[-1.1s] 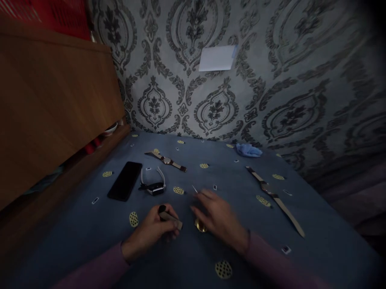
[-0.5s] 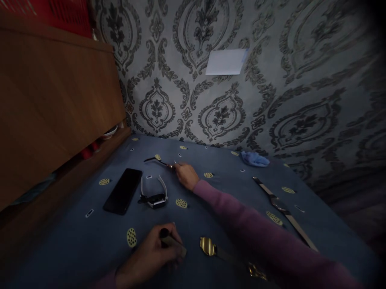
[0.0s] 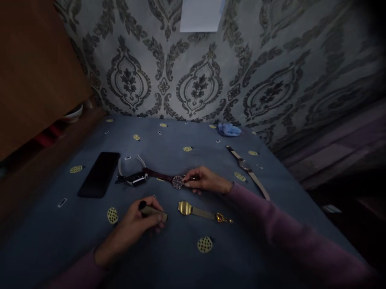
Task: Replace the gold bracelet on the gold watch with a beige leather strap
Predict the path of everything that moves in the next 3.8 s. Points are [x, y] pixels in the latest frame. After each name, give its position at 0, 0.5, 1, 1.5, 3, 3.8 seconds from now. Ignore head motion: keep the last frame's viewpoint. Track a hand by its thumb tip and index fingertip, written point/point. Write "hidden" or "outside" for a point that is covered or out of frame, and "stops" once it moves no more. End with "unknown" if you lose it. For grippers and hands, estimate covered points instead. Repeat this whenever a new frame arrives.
gold watch: [185, 208] [185, 208] [185, 208] [190, 201] [189, 202] [190, 209]
detached beige-gold watch strap: [153, 212] [168, 194] [169, 189] [170, 188] [171, 190] [174, 191]
dark-dial watch with brown strap: [178, 182] [181, 188] [183, 192] stops
thin metal pin tool: [169, 157] [189, 179] [195, 198] [203, 190] [200, 195] [200, 199]
left hand: [164, 215]/[161, 215] [181, 196]/[176, 196] [182, 190]/[177, 190] [183, 189]/[178, 189] [184, 193]/[179, 193] [182, 194]/[182, 194]
right hand: [182, 183]/[183, 184] [191, 191]/[185, 189] [193, 219]/[191, 209] [197, 206]/[198, 208] [195, 206]/[191, 197] [192, 213]/[192, 205]

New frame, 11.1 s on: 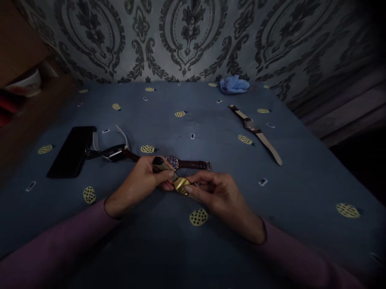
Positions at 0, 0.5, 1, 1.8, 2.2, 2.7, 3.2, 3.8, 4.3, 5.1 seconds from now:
gold watch: [182, 185] [182, 187] [180, 190] [180, 189] [181, 191] [178, 192] [181, 195] [183, 200] [189, 192] [190, 186]
detached beige-gold watch strap: [164, 168] [164, 169] [164, 171] [166, 170] [167, 169] [166, 171] [168, 176] [167, 176] [179, 164] [187, 154]
thin metal pin tool: hidden hidden [194, 187] [185, 171] [187, 175] [189, 171] [189, 173] [185, 173] [192, 167] hidden
left hand: [176, 172]/[175, 173] [179, 175]/[176, 175] [178, 179]/[174, 179] [179, 178]/[176, 179] [178, 178]/[177, 180] [178, 181]/[179, 185] [183, 186]/[181, 192] [182, 185]/[182, 194] [193, 194]/[182, 191] [192, 190]/[184, 183]
right hand: [180, 188]/[181, 189] [182, 188]/[181, 188] [180, 190]/[180, 194] [182, 193]/[175, 191] [181, 192]/[176, 190] [179, 195]/[178, 191] [177, 196]/[184, 195] [176, 191]/[179, 188] [186, 180]/[188, 179] [191, 172]/[190, 172]

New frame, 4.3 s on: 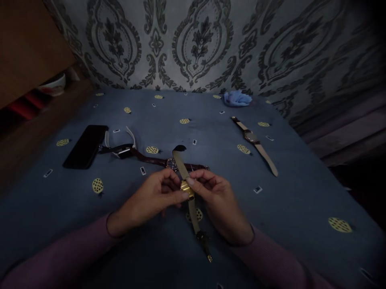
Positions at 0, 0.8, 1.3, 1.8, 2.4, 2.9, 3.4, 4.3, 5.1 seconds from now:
gold watch: [187, 189] [188, 184] [184, 182] [167, 174] [167, 178] [174, 186] [175, 191] stops
detached beige-gold watch strap: [180, 164] [188, 156] [193, 154] [181, 165] [196, 175] [209, 178] [206, 181] [204, 184] [202, 186]
thin metal pin tool: [192, 168] hidden hidden hidden hidden [192, 172] [187, 173] [184, 178] [185, 176]
left hand: [190, 191]/[181, 188] [191, 187]/[184, 182] [196, 185]/[186, 179] [187, 179]/[178, 180] [184, 185]/[179, 184] [181, 190]/[180, 195] [182, 195]/[178, 203] [182, 198]/[176, 207] [181, 194]/[179, 203]
right hand: [185, 177]/[188, 178] [190, 171]/[190, 173] [194, 170]/[194, 171] [184, 182]/[186, 182] [182, 185]/[185, 187] [191, 179]/[197, 179] [188, 182]/[190, 183] [185, 187]/[186, 189] [185, 188]/[186, 188]

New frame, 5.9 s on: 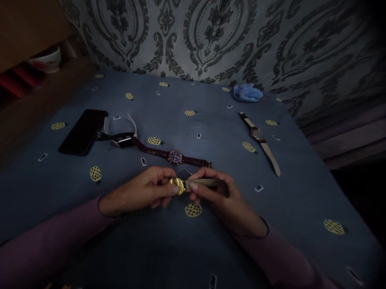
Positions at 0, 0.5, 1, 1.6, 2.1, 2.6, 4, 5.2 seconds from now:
detached beige-gold watch strap: [207, 183] [209, 186] [207, 187] [204, 188] [206, 187] [204, 190] [203, 193] [204, 186]
left hand: [185, 188]/[179, 196] [184, 188]/[178, 195] [186, 188]/[179, 198] [184, 190]/[173, 199] [187, 190]/[178, 200] [181, 193]/[171, 200] [180, 198]/[170, 207] [181, 195]/[186, 188]
right hand: [188, 184]/[189, 184] [186, 189]/[192, 186] [183, 188]/[189, 187] [180, 189]/[187, 187] [184, 183]/[188, 184] [181, 186]/[185, 188] [180, 188]/[184, 192] [181, 184]/[191, 183]

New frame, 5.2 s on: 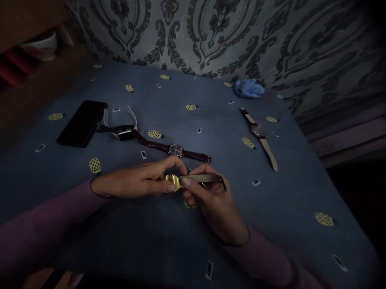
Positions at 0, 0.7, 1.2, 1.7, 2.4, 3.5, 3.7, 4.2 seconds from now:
left hand: [182, 186]/[186, 180] [182, 190]/[191, 185] [178, 188]/[187, 185] [178, 186]/[185, 187] [177, 187]/[187, 185] [184, 188]/[180, 197] stops

